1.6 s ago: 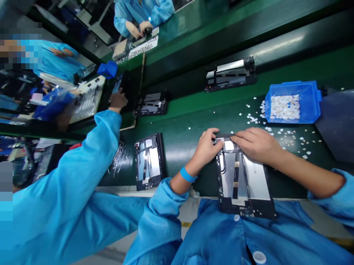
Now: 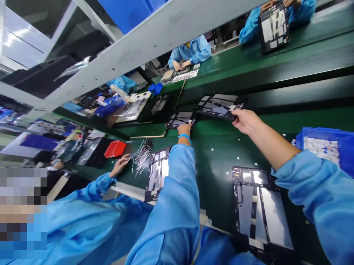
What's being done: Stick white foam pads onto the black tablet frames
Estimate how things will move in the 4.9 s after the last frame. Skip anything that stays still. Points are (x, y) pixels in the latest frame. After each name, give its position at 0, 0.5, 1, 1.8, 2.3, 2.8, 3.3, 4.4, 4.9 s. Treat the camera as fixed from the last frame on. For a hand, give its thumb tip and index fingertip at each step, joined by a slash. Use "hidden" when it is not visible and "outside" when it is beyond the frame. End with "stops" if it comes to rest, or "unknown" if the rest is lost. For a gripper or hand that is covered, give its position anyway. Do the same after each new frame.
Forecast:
black tablet frame with silver panels: (220, 106) (229, 109) (248, 172) (270, 225) stops
right hand: (228, 113)/(236, 112) (239, 118)/(246, 116) (254, 229)/(258, 231) (300, 250)/(304, 216) (261, 193)/(251, 188) (247, 184)/(244, 184) (248, 187)/(244, 185) (251, 185)/(250, 192) (254, 187)/(255, 191)

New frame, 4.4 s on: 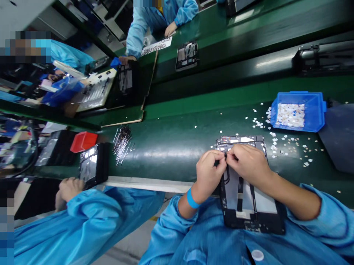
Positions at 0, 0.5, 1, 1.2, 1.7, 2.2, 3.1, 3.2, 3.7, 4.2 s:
left hand: (222, 158)/(223, 160) (220, 155)/(219, 156) (221, 159)/(222, 159) (220, 156)/(220, 157) (214, 156)/(218, 150) (217, 157)/(222, 149) (214, 155)/(221, 148) (215, 156)/(222, 149) (215, 156)/(223, 149) (211, 154)/(219, 149)
right hand: (231, 152)/(231, 159) (235, 154)/(235, 158) (234, 154)/(235, 161) (289, 129)/(291, 133) (228, 145)/(232, 152) (229, 146)/(233, 151) (229, 146)/(234, 153) (228, 146)/(234, 152) (234, 153)/(227, 151) (249, 165)/(235, 159)

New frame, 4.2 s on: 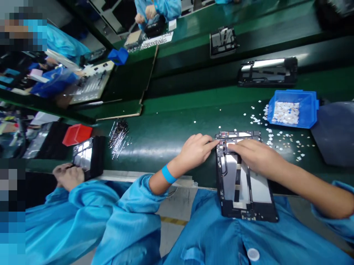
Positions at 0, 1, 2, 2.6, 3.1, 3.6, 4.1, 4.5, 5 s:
black tablet frame with silver panels: (244, 176) (244, 176) (244, 176) (244, 176) (244, 176) (244, 176) (244, 176) (244, 176) (214, 165)
left hand: (211, 147)/(219, 142) (220, 155)/(224, 149) (219, 153)/(221, 153) (225, 141)/(224, 145) (225, 140)/(224, 144) (223, 142)/(223, 140) (224, 141)/(222, 137) (218, 150)/(216, 139) unknown
right hand: (247, 158)/(234, 151) (301, 168)/(297, 170) (238, 146)/(229, 141) (238, 145)/(229, 140) (238, 145)/(230, 141) (237, 145)/(230, 142) (239, 144)/(231, 141) (261, 145)/(253, 138) (249, 173)/(240, 156)

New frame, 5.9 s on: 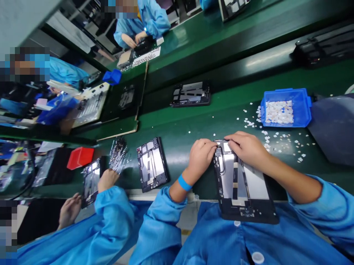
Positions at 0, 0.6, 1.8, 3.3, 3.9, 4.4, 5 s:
left hand: (215, 147)/(217, 145) (218, 151)/(218, 149) (215, 149)/(217, 146) (217, 153)/(217, 153) (217, 152)/(218, 152) (217, 150)/(217, 151) (211, 149)/(216, 143)
right hand: (229, 142)/(222, 140) (223, 149)/(219, 150) (221, 148)/(217, 148) (238, 142)/(237, 145) (221, 150)/(222, 153) (247, 136)/(247, 139) (224, 140)/(227, 145)

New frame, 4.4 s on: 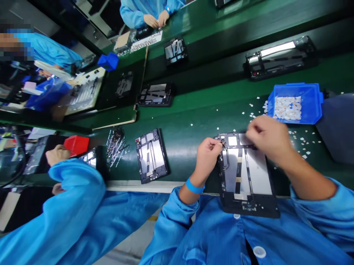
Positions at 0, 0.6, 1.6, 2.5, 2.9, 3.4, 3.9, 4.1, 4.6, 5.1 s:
small piece of translucent tape: hidden hidden hidden hidden hidden (248, 153) (225, 141) hidden hidden hidden
left hand: (221, 144)/(221, 145) (216, 142)/(220, 137) (220, 146)/(225, 142) (215, 146)/(223, 138) (213, 141)/(221, 137) (240, 160)/(238, 151) (221, 151)/(221, 153) (224, 151)/(225, 150) (224, 149)/(225, 150) (226, 137)/(226, 141)
right hand: (254, 130)/(253, 134) (228, 134)/(231, 139) (233, 139)/(228, 140) outside outside (261, 162)/(258, 166) (240, 141)/(231, 138) stops

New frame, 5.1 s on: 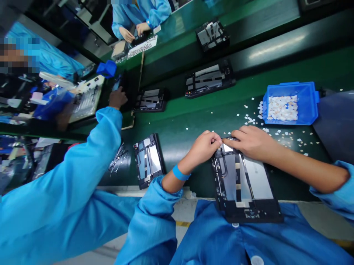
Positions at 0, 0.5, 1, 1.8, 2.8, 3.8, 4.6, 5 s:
left hand: (220, 141)/(220, 145) (219, 141)/(220, 144) (221, 143)/(220, 146) (219, 140)/(220, 145) (217, 141)/(216, 137) (219, 147)/(219, 144) stops
right hand: (235, 143)/(225, 141) (235, 143)/(225, 141) (235, 143)/(226, 141) (235, 143)/(226, 141) (235, 144)/(226, 141) (226, 142)/(223, 144) (232, 133)/(236, 136) (229, 142)/(226, 142)

